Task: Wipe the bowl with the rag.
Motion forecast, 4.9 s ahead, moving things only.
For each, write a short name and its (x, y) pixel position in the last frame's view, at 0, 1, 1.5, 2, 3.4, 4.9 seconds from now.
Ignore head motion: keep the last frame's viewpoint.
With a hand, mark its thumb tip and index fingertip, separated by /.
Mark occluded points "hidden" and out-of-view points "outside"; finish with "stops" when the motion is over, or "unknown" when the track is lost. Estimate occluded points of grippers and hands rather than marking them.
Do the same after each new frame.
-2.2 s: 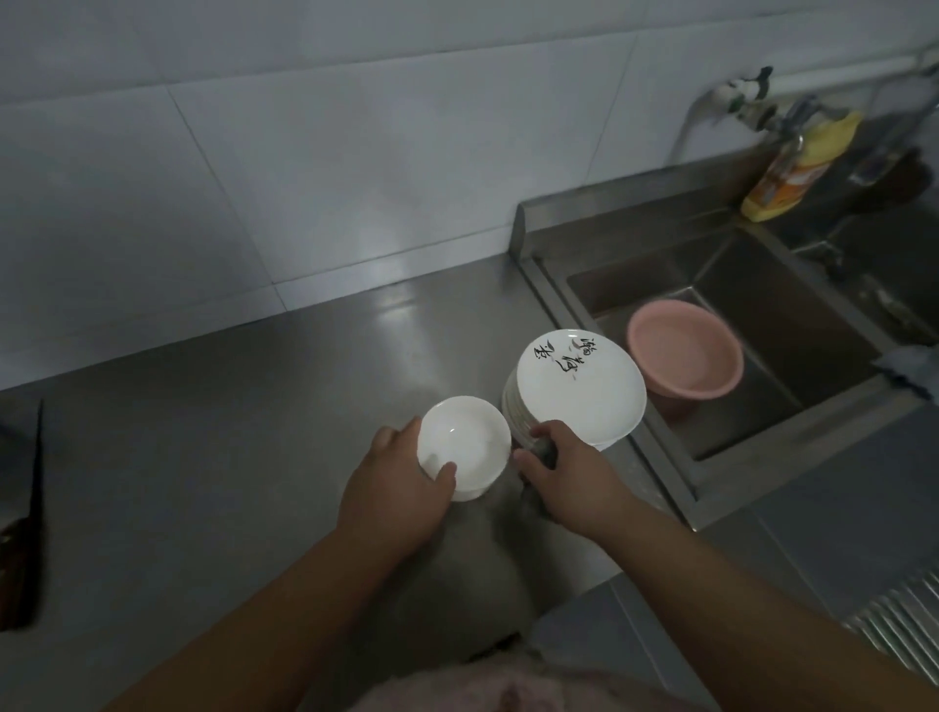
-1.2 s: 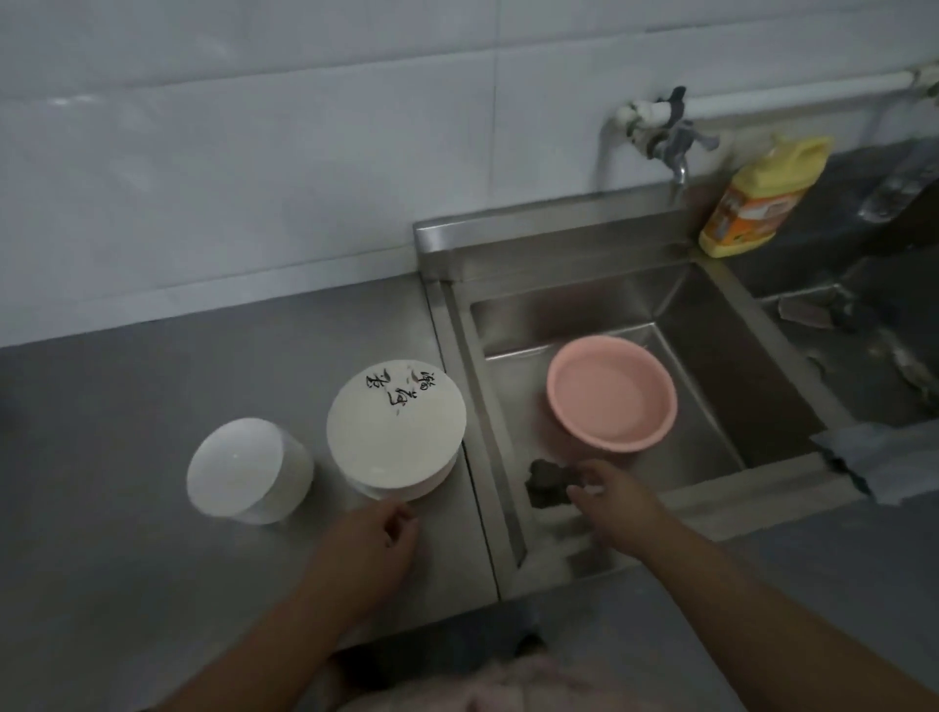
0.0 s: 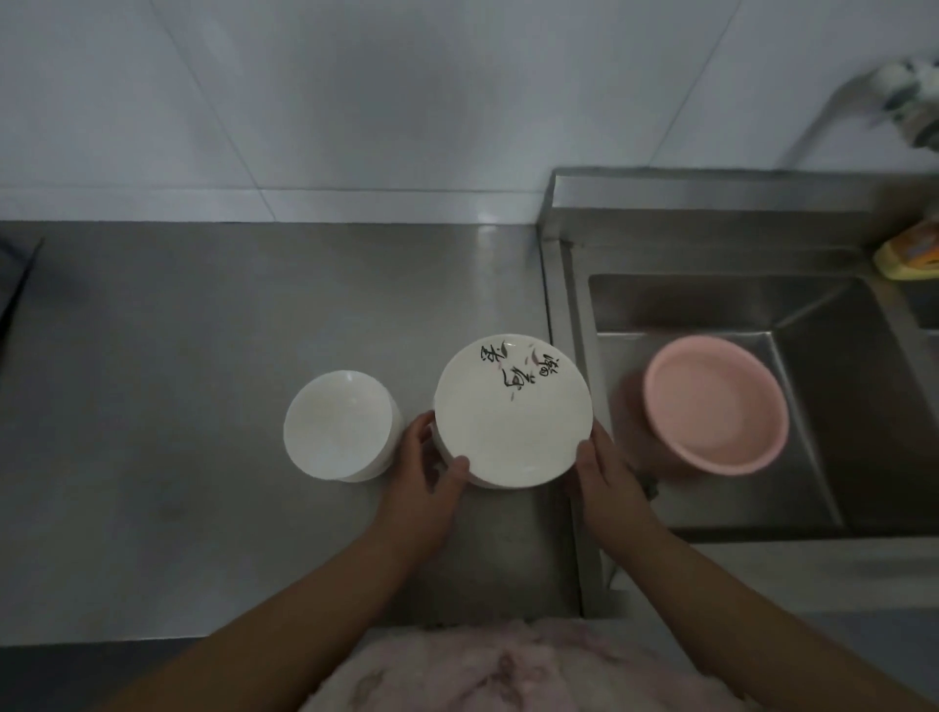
stack of small white bowls: (343, 426) (343, 426) (343, 426) (343, 426) (349, 422) (392, 215)
stack of white plates with black calligraphy: (512, 411) (508, 266) (506, 236) stops
left hand: (460, 460)/(439, 417) (471, 289)/(442, 269) (485, 279)/(455, 240) (461, 281)/(441, 247) (317, 455)/(295, 406) (357, 223)/(359, 206)
right hand: (581, 438)/(574, 411) (565, 275)/(557, 259) (523, 276)/(552, 231) (524, 282)/(552, 247) (384, 431)/(388, 400) (400, 225)/(419, 226)

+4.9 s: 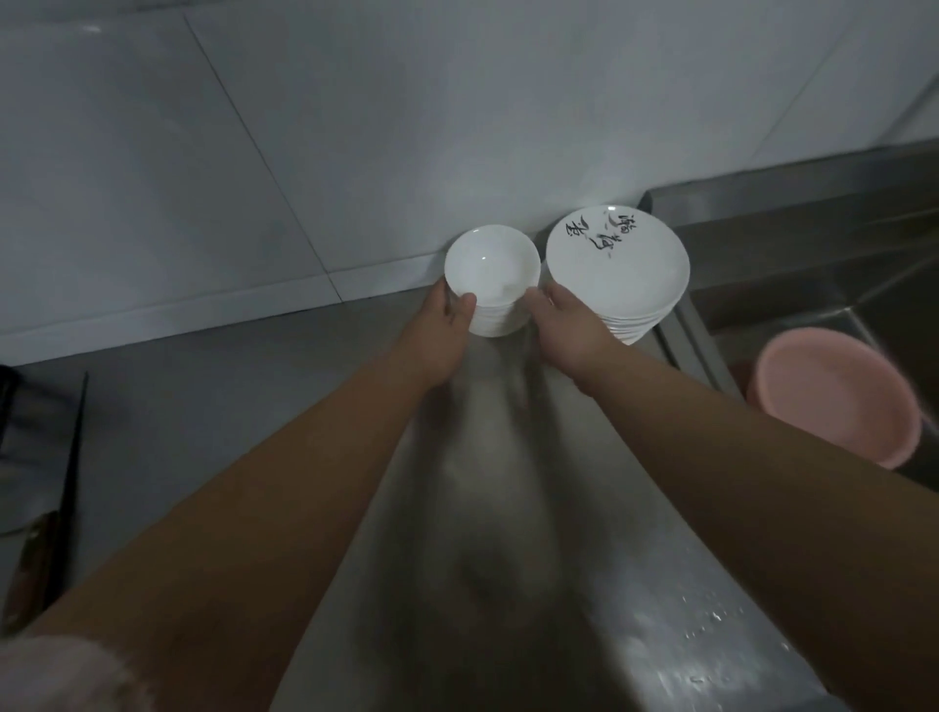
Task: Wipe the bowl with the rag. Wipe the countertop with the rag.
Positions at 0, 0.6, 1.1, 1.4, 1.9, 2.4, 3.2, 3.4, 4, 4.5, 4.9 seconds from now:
left hand: (469, 295)/(456, 273) (461, 507)/(448, 477) (542, 670)/(516, 629) (683, 678)/(646, 619) (887, 660)/(851, 599) outside outside outside outside outside outside
right hand: (522, 289)/(526, 282) (545, 498)/(553, 455) (638, 625)/(621, 562) (770, 675)/(742, 602) outside outside outside outside outside outside outside

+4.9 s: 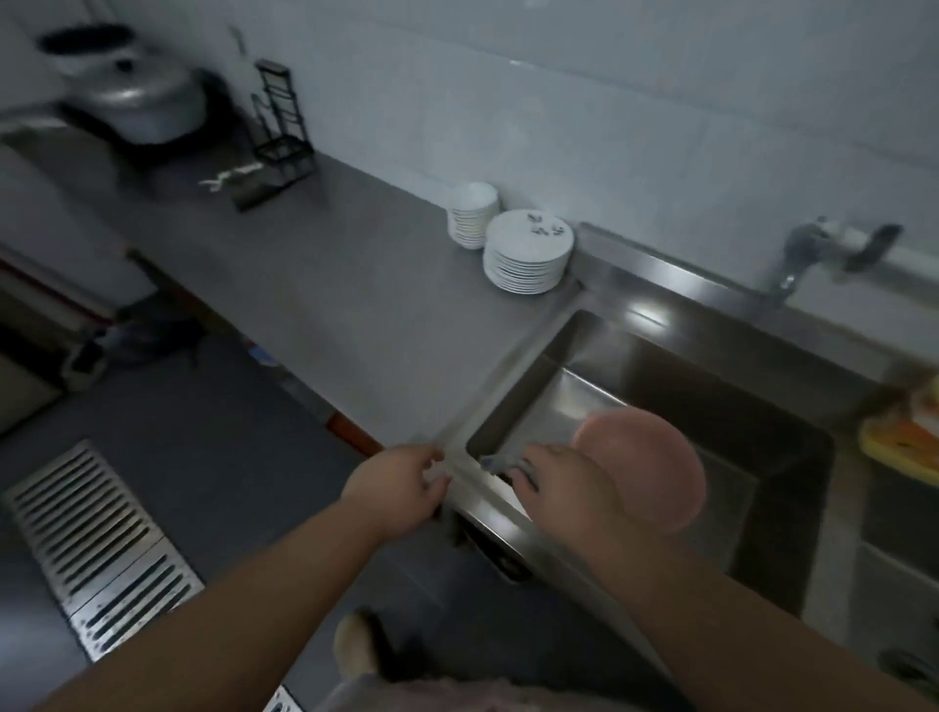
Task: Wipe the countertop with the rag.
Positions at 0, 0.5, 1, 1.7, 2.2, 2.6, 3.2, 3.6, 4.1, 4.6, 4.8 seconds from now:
gray rag: (514, 470) (254, 391) (74, 347) outside (4, 213) (50, 186) (111, 181) (106, 198) (127, 183) (133, 191) (123, 198)
left hand: (448, 473)/(443, 458) (183, 416)/(186, 405) outside outside outside outside (75, 168)/(90, 169) (82, 183)/(104, 176) (91, 187)/(110, 176) stops
right hand: (514, 468)/(530, 475) (246, 389)/(260, 391) (60, 342)/(75, 345) outside outside/(2, 206) (36, 174)/(46, 180) (95, 167)/(115, 176) (64, 188)/(105, 191) (81, 169)/(125, 179) (90, 184)/(129, 184) (79, 197)/(110, 191)

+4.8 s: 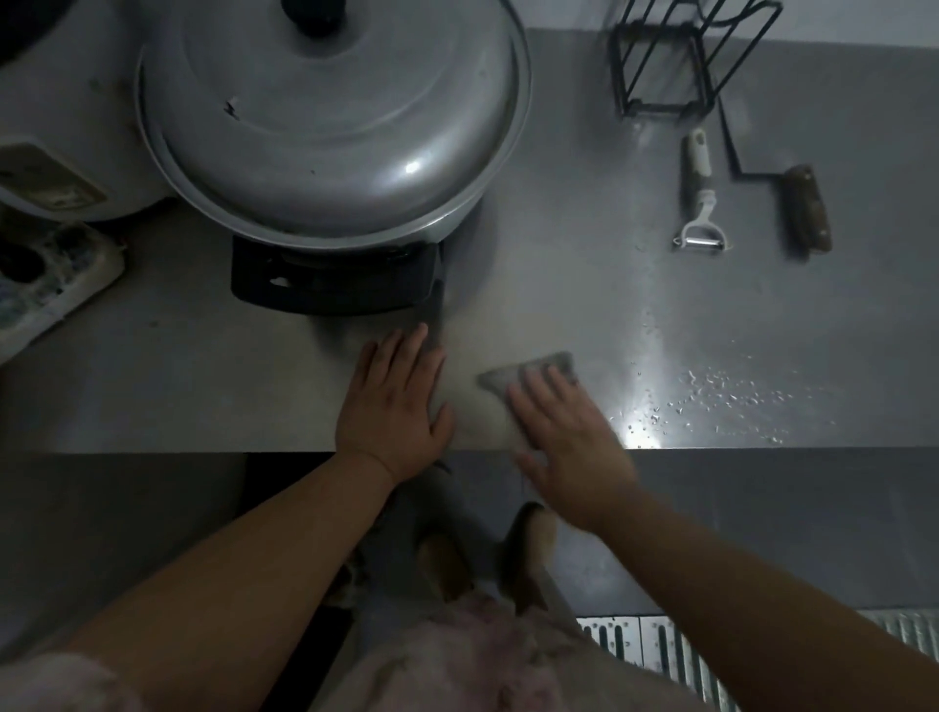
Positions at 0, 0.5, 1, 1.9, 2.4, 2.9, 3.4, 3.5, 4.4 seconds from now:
gray rag: (531, 376) (561, 367) (559, 333) (559, 208) (586, 198) (572, 170) (554, 150) (544, 101) (606, 195)
left hand: (443, 404)/(431, 349) (506, 374)/(497, 336) (519, 351)/(498, 303) (519, 354)/(491, 297) (520, 357)/(490, 299) (556, 261)/(520, 222) (551, 267)/(513, 217) stops
right hand: (511, 443)/(519, 383) (540, 446)/(549, 375) (550, 421)/(545, 353) (534, 268)/(540, 216) (566, 255)/(567, 209) (567, 229)/(559, 184) (558, 207)/(543, 168) (532, 146)/(524, 117) (579, 262)/(594, 207)

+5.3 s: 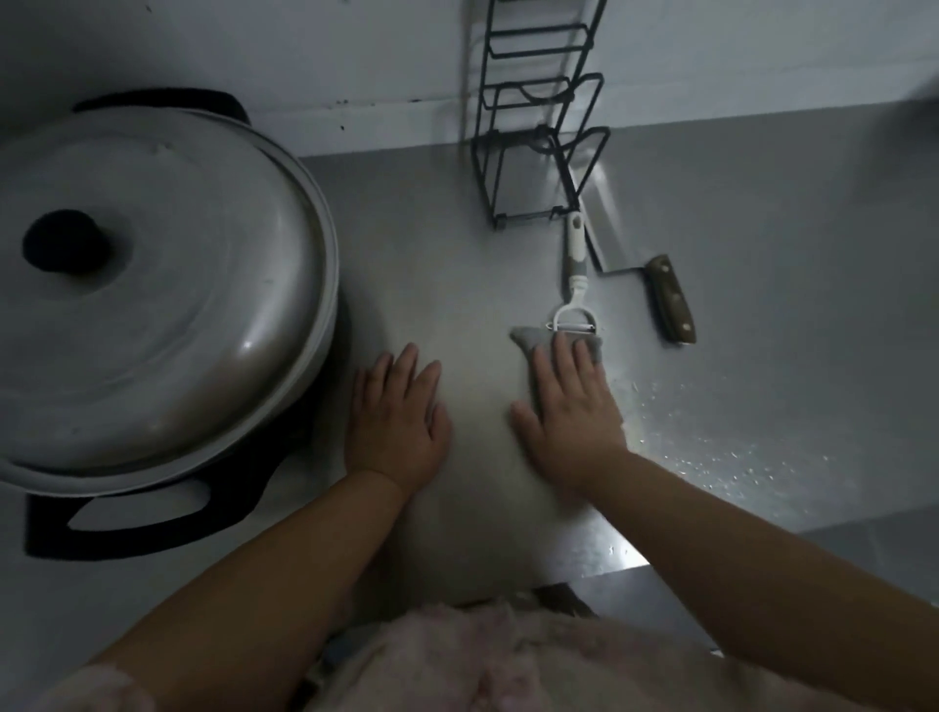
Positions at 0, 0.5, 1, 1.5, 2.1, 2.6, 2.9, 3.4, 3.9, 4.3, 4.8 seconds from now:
gray rag: (559, 346) (627, 367) (621, 367) (607, 353) (604, 361) (708, 388) (722, 375) (713, 355) (637, 355) (609, 367) (591, 446)
white vegetable peeler: (577, 275) (577, 275) (574, 265) (452, 351) (367, 393) (368, 426) stops
cleaver with wooden handle: (628, 247) (628, 247) (628, 247) (628, 247) (628, 247) (628, 247) (622, 235) (594, 307) (443, 378) (431, 375) (421, 383)
left hand: (436, 409)/(429, 367) (470, 389)/(456, 362) (596, 297)/(588, 276) (480, 382)/(473, 360) (418, 433)/(403, 417) (709, 327)/(659, 314) (698, 301)/(657, 294) (618, 382)/(594, 359) (482, 477)/(457, 457) (464, 477)/(426, 459) (534, 489)/(512, 445)
right hand: (516, 400)/(543, 345) (587, 417)/(609, 365) (599, 439)/(603, 376) (585, 418)/(585, 356) (585, 426)/(583, 368) (679, 456)/(678, 399) (700, 438)/(693, 384) (684, 410)/(681, 353) (608, 420)/(608, 358) (593, 435)/(587, 371) (578, 526)/(567, 450)

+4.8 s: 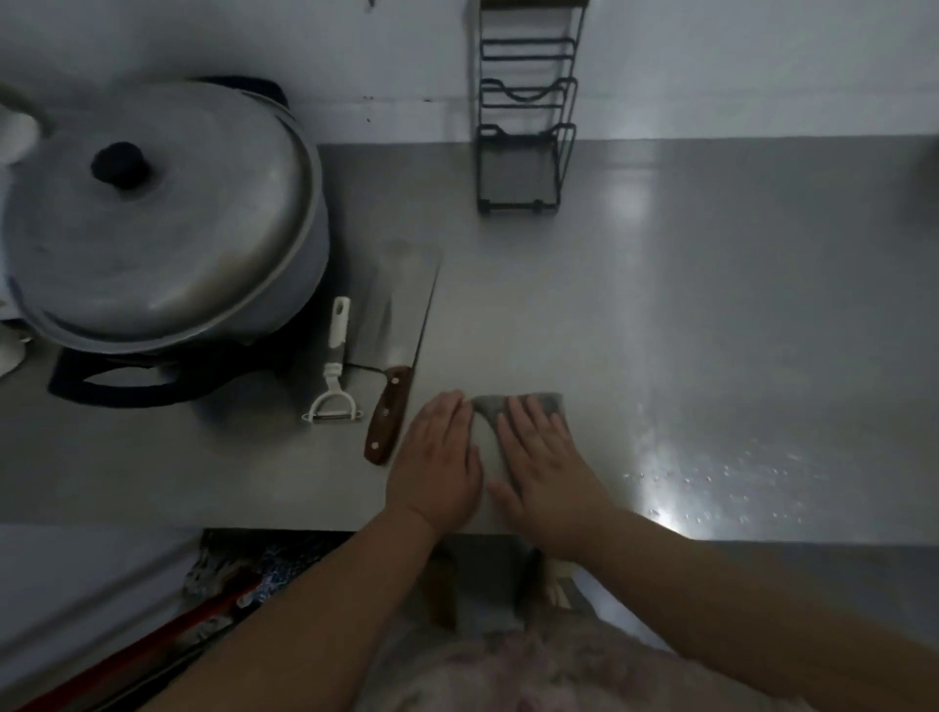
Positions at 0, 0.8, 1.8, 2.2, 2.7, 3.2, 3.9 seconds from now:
gray rag: (521, 408) (641, 473) (699, 445) (675, 426) (702, 398) (691, 361) (575, 325)
left hand: (469, 446)/(458, 404) (487, 456)/(476, 411) (607, 428)/(598, 376) (607, 427)/(592, 371) (602, 429)/(580, 369) (579, 408)/(563, 359) (525, 347)/(511, 308)
right hand: (489, 473)/(504, 412) (598, 514)/(633, 463) (654, 502)/(669, 435) (623, 478)/(634, 416) (641, 431)/(661, 383) (622, 385)/(657, 338) (531, 380)/(545, 327)

